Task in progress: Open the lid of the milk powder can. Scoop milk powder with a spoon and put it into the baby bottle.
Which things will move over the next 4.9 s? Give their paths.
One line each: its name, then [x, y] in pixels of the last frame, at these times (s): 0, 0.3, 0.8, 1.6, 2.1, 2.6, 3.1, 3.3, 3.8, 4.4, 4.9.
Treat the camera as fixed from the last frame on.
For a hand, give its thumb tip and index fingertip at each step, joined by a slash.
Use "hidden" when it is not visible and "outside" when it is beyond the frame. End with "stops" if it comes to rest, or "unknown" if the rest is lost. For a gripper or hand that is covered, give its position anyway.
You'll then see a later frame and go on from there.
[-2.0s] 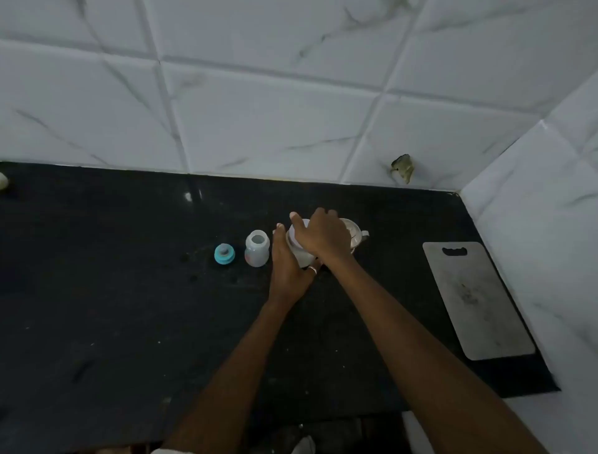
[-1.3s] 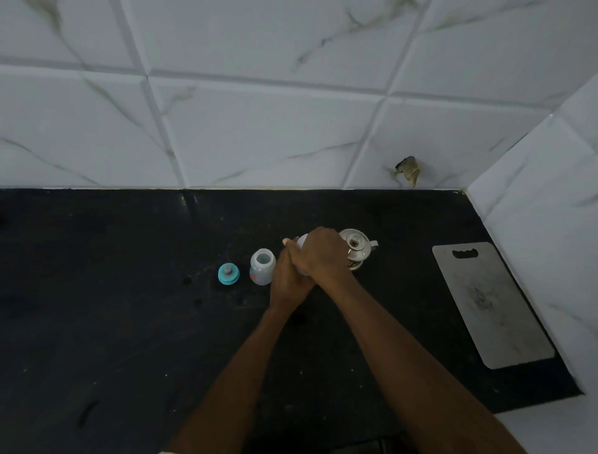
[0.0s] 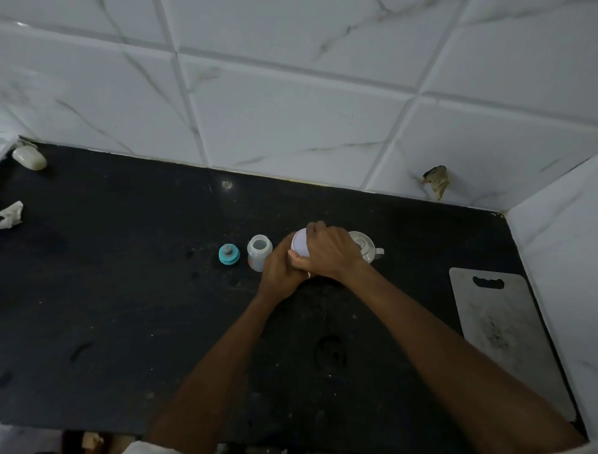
round lavender-white lid: [306, 243] [306, 245] [307, 242] [306, 244] [306, 243] [307, 243] [307, 243] [308, 244] [327, 251] [343, 315] [343, 317]
left hand: [310, 269]/[299, 237] [306, 272]/[300, 237] [310, 269]/[299, 245] [317, 272]/[304, 238] [315, 273]/[300, 235] [318, 271]/[305, 235] [315, 272]/[299, 236] [315, 273]/[299, 237] [314, 274]/[301, 237] [323, 274]/[309, 236] [324, 274]/[312, 234]
right hand: [290, 251]/[314, 235] [300, 257]/[297, 223] [282, 235]/[309, 240] [301, 258]/[296, 222] [297, 255]/[304, 227] [292, 237]/[315, 218] [296, 252]/[306, 227] [311, 265]/[294, 228] [321, 269]/[325, 227] [327, 320]/[351, 294] [331, 298]/[345, 285]

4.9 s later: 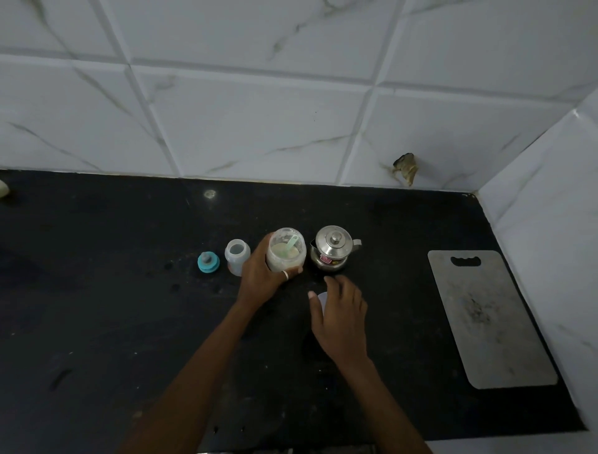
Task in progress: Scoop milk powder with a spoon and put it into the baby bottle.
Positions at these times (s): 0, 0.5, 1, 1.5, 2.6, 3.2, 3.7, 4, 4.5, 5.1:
clear milk powder jar: [286, 250] [284, 218] [257, 172] [249, 184] [263, 205] [259, 203] [272, 208] [283, 213] [285, 214] [277, 212]
pale green measuring scoop: [291, 243] [290, 210] [265, 167] [259, 175] [266, 209] [271, 204] [288, 203] [291, 214] [294, 211] [298, 206]
left hand: [303, 270]/[286, 233] [304, 237]/[285, 197] [285, 201]/[253, 141] [275, 215]/[235, 146] [267, 235]/[247, 172] [275, 230]/[238, 168] [287, 234]/[249, 178] [286, 241]/[266, 182] [285, 244]/[269, 185] [295, 236]/[258, 185]
right hand: [313, 294]/[326, 279] [310, 232]/[313, 216] [280, 156]/[267, 140] [284, 173]/[277, 165] [274, 212]/[270, 215] [283, 205]/[279, 199] [313, 207]/[310, 201] [307, 207]/[295, 203] [291, 222]/[281, 215] [320, 208]/[319, 205]

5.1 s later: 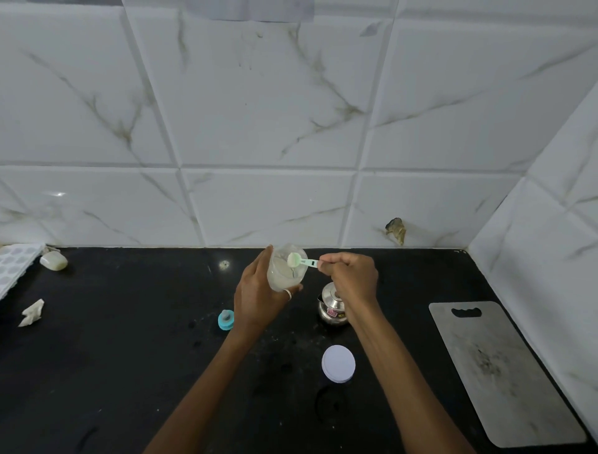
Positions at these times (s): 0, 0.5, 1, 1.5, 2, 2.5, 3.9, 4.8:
clear milk powder jar: [287, 268] [295, 271] [298, 272] [300, 288] [296, 298] [296, 300] stops
pale green measuring scoop: [304, 262] [313, 265] [316, 265] [321, 269] [328, 278] [319, 271] [275, 299] [275, 165]
translucent baby bottle: [255, 316] [255, 316] [255, 316] [255, 316] [255, 316] [255, 316] [254, 312] [242, 211]
left hand: [302, 288]/[272, 248] [312, 290]/[288, 256] [313, 291]/[286, 256] [318, 300]/[293, 274] [314, 309]/[281, 289] [316, 307]/[270, 286] [259, 326]/[250, 303] [256, 214]/[234, 187]
right hand: [321, 263]/[320, 260] [330, 265]/[326, 259] [331, 266]/[329, 262] [338, 273]/[337, 268] [343, 284]/[343, 278] [335, 278]/[336, 271] [287, 306]/[290, 300] [301, 167]/[301, 164]

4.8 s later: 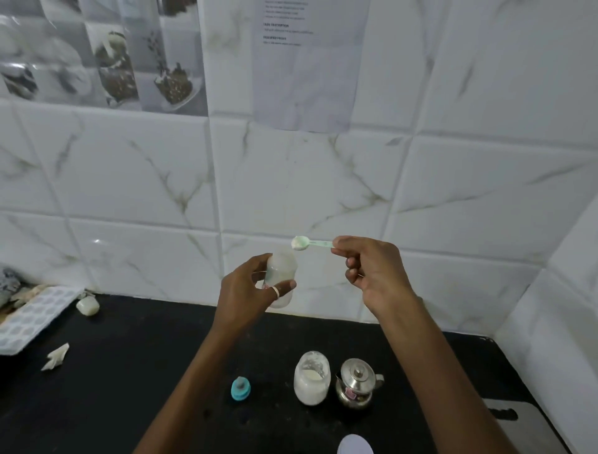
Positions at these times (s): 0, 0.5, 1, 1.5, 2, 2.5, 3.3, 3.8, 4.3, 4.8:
pale green measuring scoop: [313, 243] [306, 246] [296, 256] [291, 257] [293, 258] [300, 261] [322, 265] [326, 355] [317, 355] hidden
translucent baby bottle: [279, 279] [283, 278] [280, 281] [280, 282] [281, 284] [281, 287] [275, 292] [272, 313] [271, 321] [270, 336]
left hand: [290, 283]/[272, 257] [296, 280]/[274, 252] [293, 284]/[271, 255] [293, 285]/[270, 258] [295, 287]/[273, 260] [294, 291]/[274, 264] [286, 297]/[269, 273] [283, 320]/[264, 295] [279, 329]/[262, 303] [280, 347]/[264, 322]
right hand: [335, 247]/[335, 244] [327, 245]/[327, 242] [318, 253]/[315, 250] [318, 266]/[314, 257] [317, 265]/[315, 257] [322, 263]/[322, 258] [340, 276]/[341, 271] [340, 365]/[339, 360] [333, 352]/[327, 351] [318, 360]/[314, 362]

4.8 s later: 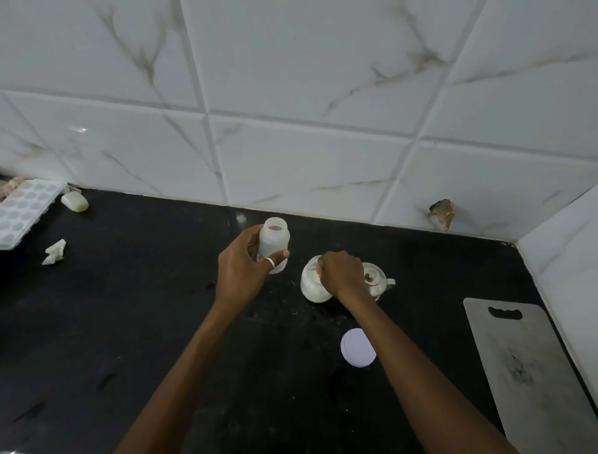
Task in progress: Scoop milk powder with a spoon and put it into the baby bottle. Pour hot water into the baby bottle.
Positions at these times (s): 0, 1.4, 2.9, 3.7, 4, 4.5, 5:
translucent baby bottle: [274, 245] [331, 256] [329, 275] [336, 209] [335, 160] [336, 135] [334, 140]
small steel kettle: [372, 282] [372, 282] [375, 289] [434, 196] [472, 115] [454, 97] [461, 66]
left hand: [286, 255]/[267, 228] [341, 269]/[327, 239] [342, 287]/[323, 254] [353, 221]/[327, 183] [354, 168]/[329, 126] [354, 140]/[326, 92] [353, 145]/[322, 94]
right hand: [327, 265]/[322, 266] [394, 266]/[385, 282] [390, 259]/[394, 284] [476, 136]/[464, 190] [549, 18]/[518, 95] outside/[521, 65] outside/[538, 8]

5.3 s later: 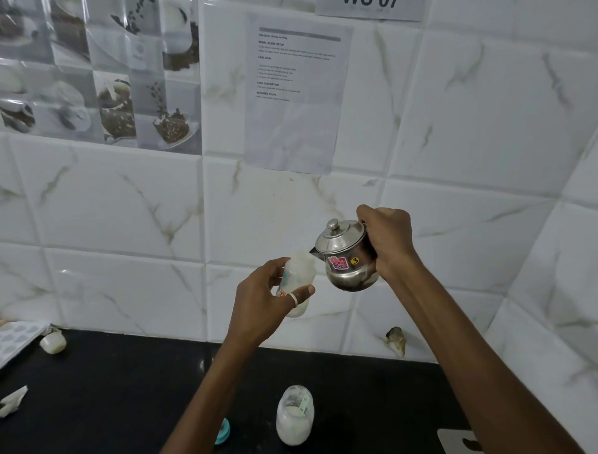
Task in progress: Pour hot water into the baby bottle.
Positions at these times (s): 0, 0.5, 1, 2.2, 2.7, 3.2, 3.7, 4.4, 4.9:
small steel kettle: [348, 256] [346, 252] [346, 248] [347, 242] [348, 240] [349, 238] stops
right hand: [360, 218]/[380, 225] [354, 212]/[376, 223] [352, 207]/[373, 217] [345, 201]/[368, 205] [347, 199]/[370, 203] stops

